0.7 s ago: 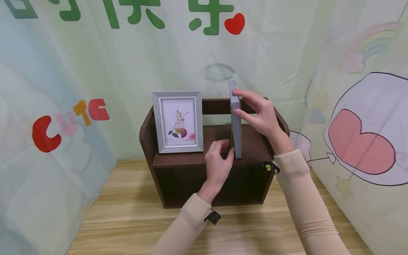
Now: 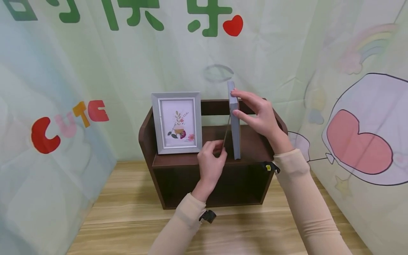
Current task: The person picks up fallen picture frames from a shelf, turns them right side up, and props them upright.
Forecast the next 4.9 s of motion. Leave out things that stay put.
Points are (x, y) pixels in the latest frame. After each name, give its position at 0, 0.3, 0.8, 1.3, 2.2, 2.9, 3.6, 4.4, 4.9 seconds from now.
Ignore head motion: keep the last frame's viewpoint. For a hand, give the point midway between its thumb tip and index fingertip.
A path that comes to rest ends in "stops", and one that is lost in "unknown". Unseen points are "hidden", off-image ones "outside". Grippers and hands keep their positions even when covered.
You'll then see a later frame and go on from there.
left hand: (217, 145) (213, 144) (206, 143) (202, 143) (210, 135) (222, 131) (217, 129) (209, 124) (208, 130)
right hand: (227, 105) (225, 105) (216, 106) (213, 107) (222, 102) (222, 112) (226, 115) (237, 119) (242, 123)

